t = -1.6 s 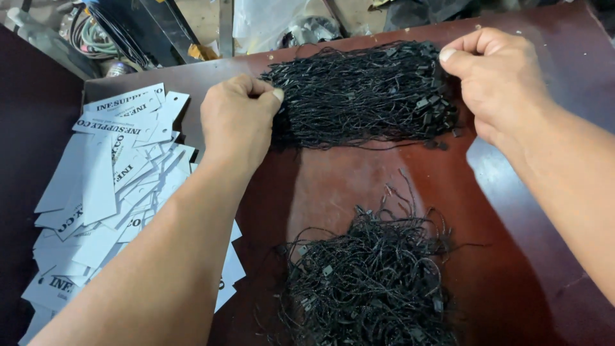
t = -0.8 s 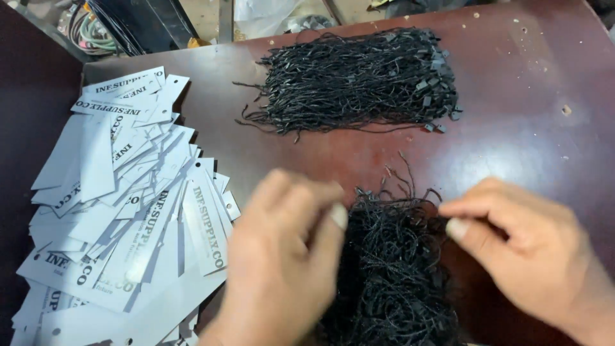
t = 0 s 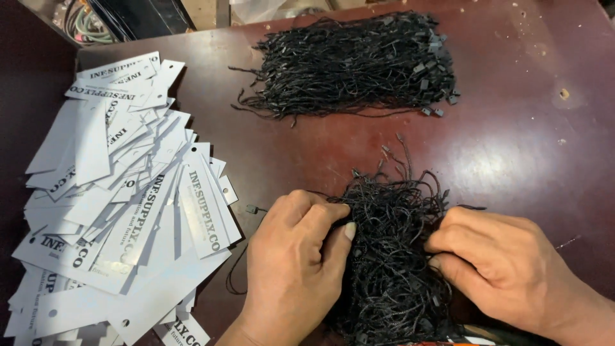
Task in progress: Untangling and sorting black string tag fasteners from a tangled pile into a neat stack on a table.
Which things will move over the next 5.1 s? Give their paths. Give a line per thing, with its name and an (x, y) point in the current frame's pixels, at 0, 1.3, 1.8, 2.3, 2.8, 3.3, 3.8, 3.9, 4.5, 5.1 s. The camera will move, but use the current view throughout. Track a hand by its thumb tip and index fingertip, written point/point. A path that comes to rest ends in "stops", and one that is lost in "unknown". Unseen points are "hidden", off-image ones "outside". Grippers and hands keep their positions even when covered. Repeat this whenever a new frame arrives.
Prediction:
black string tag fastener: hidden (446, 141) (368, 109) (366, 109) (368, 105) hidden hidden hidden hidden hidden
left hand: (347, 222)/(345, 210) (329, 173)/(343, 189) (271, 114)/(277, 122) (278, 106)/(271, 118) (278, 106)/(273, 113) (359, 207)/(353, 199) (361, 218)/(357, 210) stops
right hand: (430, 252)/(432, 248) (558, 104)/(544, 95) (464, 103)/(465, 99) (455, 99)/(453, 101) (455, 95)/(455, 98) (442, 284)/(439, 256) (452, 283)/(457, 283) (453, 279)/(455, 276) (461, 274)/(449, 270) (487, 255)/(475, 242)

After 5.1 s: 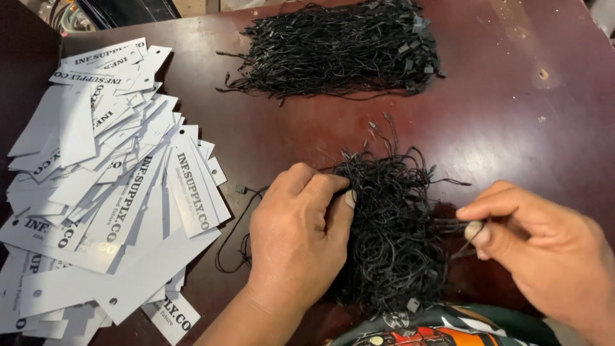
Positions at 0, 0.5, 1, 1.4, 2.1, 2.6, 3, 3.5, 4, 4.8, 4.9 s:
black string tag fastener: (437, 227) (447, 224) (470, 240) (505, 158) (360, 107) (353, 104) (353, 94) (352, 89) (351, 91) hidden hidden
left hand: (347, 194)/(344, 187) (366, 205)/(357, 185) (510, 254)/(496, 194) (421, 225)/(422, 241) (266, 122)/(270, 129) (265, 110)/(270, 120) (269, 98)/(264, 107) (267, 91)/(261, 97) (264, 95)/(262, 106) (355, 176)/(355, 167) (356, 179)/(355, 172)
right hand: (471, 228)/(460, 216) (499, 220)/(495, 205) (500, 192)/(519, 170) (614, 55)/(598, 49) (451, 97)/(447, 100) (434, 95)/(431, 98) (428, 87)/(434, 87) (428, 80)/(439, 84) (428, 83)/(435, 89) (460, 207)/(471, 206) (462, 207)/(469, 200)

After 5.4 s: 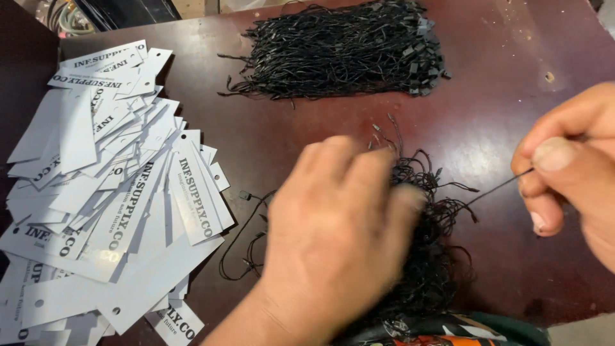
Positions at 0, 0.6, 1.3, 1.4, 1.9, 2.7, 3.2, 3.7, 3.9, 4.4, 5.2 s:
black string tag fastener: (477, 199) (403, 101) (358, 100) (356, 103) (355, 95) (355, 90) hidden hidden hidden hidden hidden
black string tag fastener: hidden hidden hidden hidden hidden hidden hidden hidden (441, 211) (413, 189) (420, 188)
left hand: (418, 194)/(391, 150) (298, 114)/(336, 137) (267, 103)/(273, 113) (268, 105)/(274, 113) (261, 97)/(263, 104) (268, 91)/(262, 99) (296, 112)/(298, 95) (353, 165)/(358, 161) (414, 180)/(388, 148) (408, 192)/(417, 203) (424, 210)/(415, 124)
right hand: (540, 149)/(529, 147) (512, 84)/(507, 69) (439, 98)/(441, 97) (439, 99)/(441, 98) (441, 89)/(439, 95) (433, 83)/(440, 92) (449, 196)/(442, 190) (453, 202)/(449, 199) (465, 201)/(463, 209) (456, 176)/(454, 171) (457, 191)/(452, 178)

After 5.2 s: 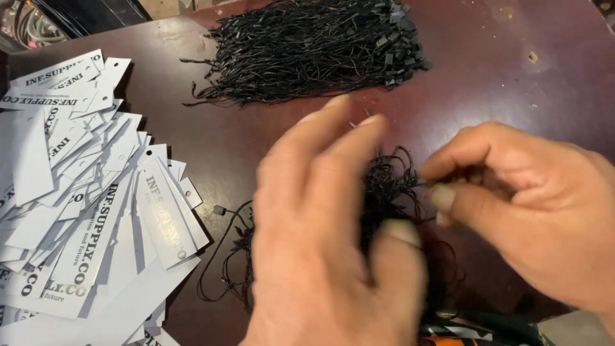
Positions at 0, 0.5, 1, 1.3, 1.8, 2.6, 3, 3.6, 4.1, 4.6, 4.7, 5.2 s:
black string tag fastener: (399, 192) (438, 215) (450, 185) (434, 210) (434, 202) (354, 144) (342, 118) (336, 94) (334, 90) (333, 95) stops
left hand: (395, 229)/(379, 135) (388, 223)/(376, 159) (427, 242)/(431, 238) (478, 258)/(420, 144) (367, 231)/(377, 246) (249, 168)/(254, 180) (248, 136)/(246, 148) (249, 112)/(246, 124) (244, 103)/(238, 116) (237, 111)/(237, 113) (256, 131)/(258, 134) (347, 227)/(342, 224)
right hand: (438, 194)/(431, 181) (475, 177)/(472, 166) (486, 125)/(480, 128) (457, 200)/(453, 182) (484, 154)/(482, 132) (450, 115)/(452, 108) (433, 93)/(432, 100) (426, 75)/(427, 77) (424, 69)/(424, 76) (441, 76)/(440, 66) (438, 145)/(431, 135) (435, 255)/(434, 260)

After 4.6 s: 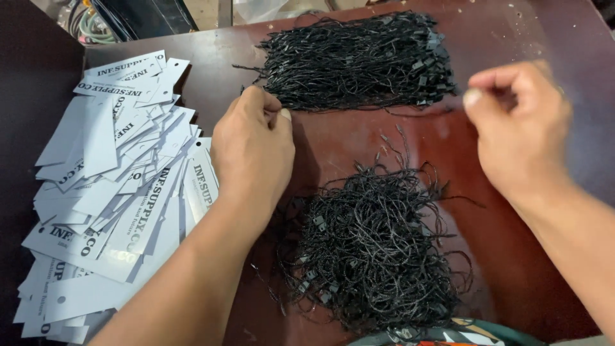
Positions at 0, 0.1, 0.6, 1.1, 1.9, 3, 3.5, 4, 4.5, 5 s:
black string tag fastener: hidden hidden (425, 263) (486, 279) (450, 254) (510, 224) (451, 196) (367, 126) (364, 160) (364, 160)
left hand: (280, 115)/(279, 117) (298, 134)/(299, 137) (373, 228)/(369, 224) (503, 291)/(495, 274) (392, 257)/(387, 267) (428, 293)/(397, 204) (350, 214)/(346, 219) (276, 141)/(283, 154) (309, 172)/(307, 178) (305, 167)/(307, 173)
right hand: (468, 101)/(468, 92) (460, 164)/(455, 154) (452, 263)/(450, 269) (528, 275)/(555, 248) (547, 234)/(520, 226) (589, 251)/(548, 216) (521, 170)/(524, 157) (456, 114)/(456, 116) (426, 187)/(429, 193) (448, 146)/(445, 147)

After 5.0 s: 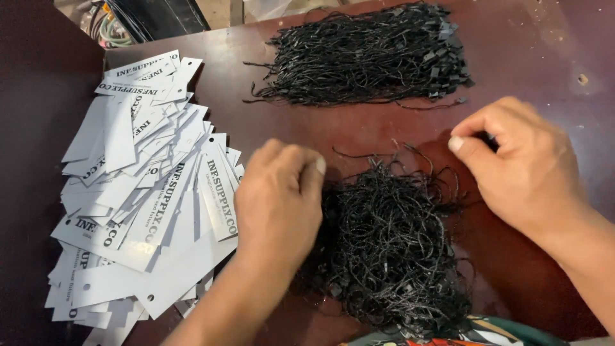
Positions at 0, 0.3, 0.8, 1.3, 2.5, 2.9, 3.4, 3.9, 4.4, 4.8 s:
black string tag fastener: (382, 103) (378, 107) (373, 112) (374, 107) hidden hidden hidden hidden hidden hidden
black string tag fastener: (377, 156) (375, 139) (373, 115) (373, 110) hidden hidden hidden hidden hidden hidden
black string tag fastener: hidden hidden hidden hidden hidden hidden hidden (457, 224) (505, 199) (421, 170)
left hand: (314, 162)/(316, 168) (289, 127)/(292, 134) (290, 122)/(293, 126) (292, 117)/(292, 126) (301, 141)/(301, 129) (377, 210)/(366, 196) (370, 207)/(362, 193) (392, 208)/(376, 176) (442, 260)/(447, 266) (333, 203)/(335, 216)
right hand: (460, 140)/(458, 141) (462, 115)/(461, 120) (453, 103)/(462, 106) (456, 98)/(460, 101) (507, 122)/(504, 110) (468, 199)/(453, 185) (447, 241)/(445, 231) (487, 217)/(482, 207) (571, 143)/(563, 152) (507, 130)/(513, 120)

